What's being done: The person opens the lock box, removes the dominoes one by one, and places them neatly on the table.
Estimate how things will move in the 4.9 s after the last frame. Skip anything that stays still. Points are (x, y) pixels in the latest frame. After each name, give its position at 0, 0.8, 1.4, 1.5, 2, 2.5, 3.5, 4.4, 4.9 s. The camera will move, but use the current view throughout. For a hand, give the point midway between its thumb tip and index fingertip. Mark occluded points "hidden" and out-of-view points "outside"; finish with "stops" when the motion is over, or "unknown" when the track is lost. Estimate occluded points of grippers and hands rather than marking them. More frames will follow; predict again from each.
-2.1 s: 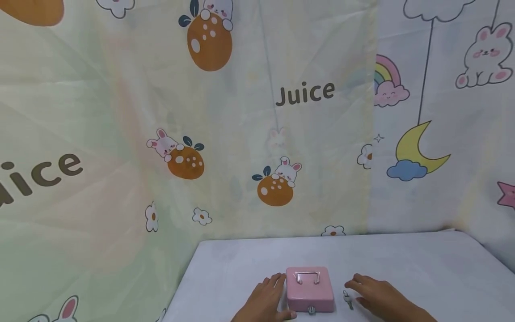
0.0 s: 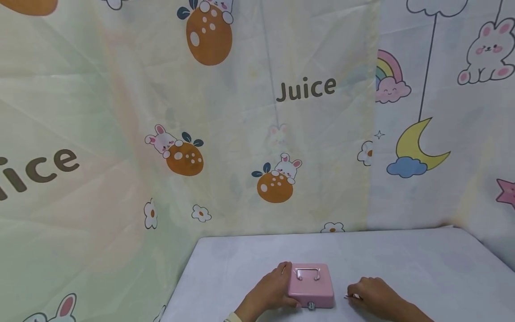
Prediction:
small silver keys: (352, 296) (341, 304) (324, 308) (321, 309) (315, 309) stops
right hand: (352, 304) (341, 315) (327, 320) (325, 320) (321, 321) (322, 319) outside stops

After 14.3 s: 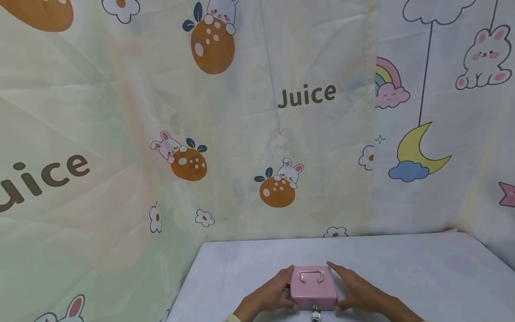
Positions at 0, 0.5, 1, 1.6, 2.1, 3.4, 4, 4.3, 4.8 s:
left hand: (299, 288) (299, 287) (300, 287) (301, 285) (300, 281) (295, 262) (292, 260) stops
right hand: (332, 287) (331, 288) (331, 288) (331, 286) (330, 281) (328, 265) (329, 258) stops

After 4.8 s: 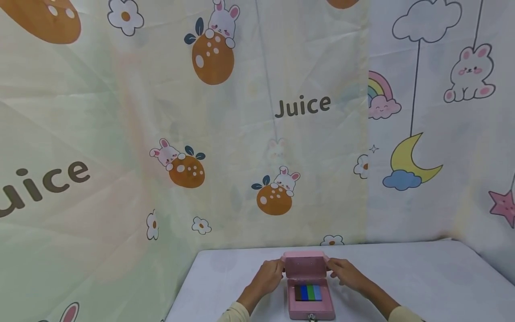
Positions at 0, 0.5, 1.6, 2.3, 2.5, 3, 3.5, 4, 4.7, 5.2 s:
left hand: (287, 266) (287, 268) (291, 289) (301, 297) (302, 298) (302, 299) (302, 300) stops
right hand: (326, 262) (326, 263) (326, 275) (310, 291) (307, 294) (302, 299) (299, 298) (297, 300) (293, 302) (291, 302)

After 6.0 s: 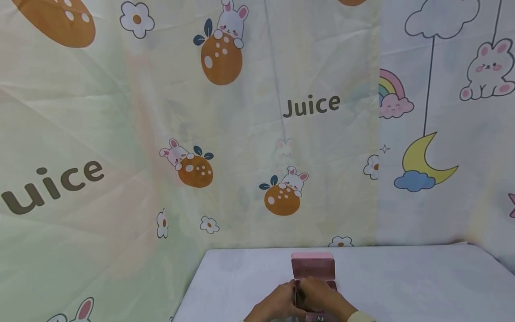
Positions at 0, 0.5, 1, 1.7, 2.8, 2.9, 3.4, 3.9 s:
brown domino: hidden hidden hidden hidden (306, 292) (307, 291) (310, 289) (317, 291)
right hand: (300, 306) (300, 306) (299, 305) (299, 306) (303, 299) (304, 298) (308, 298) (314, 298)

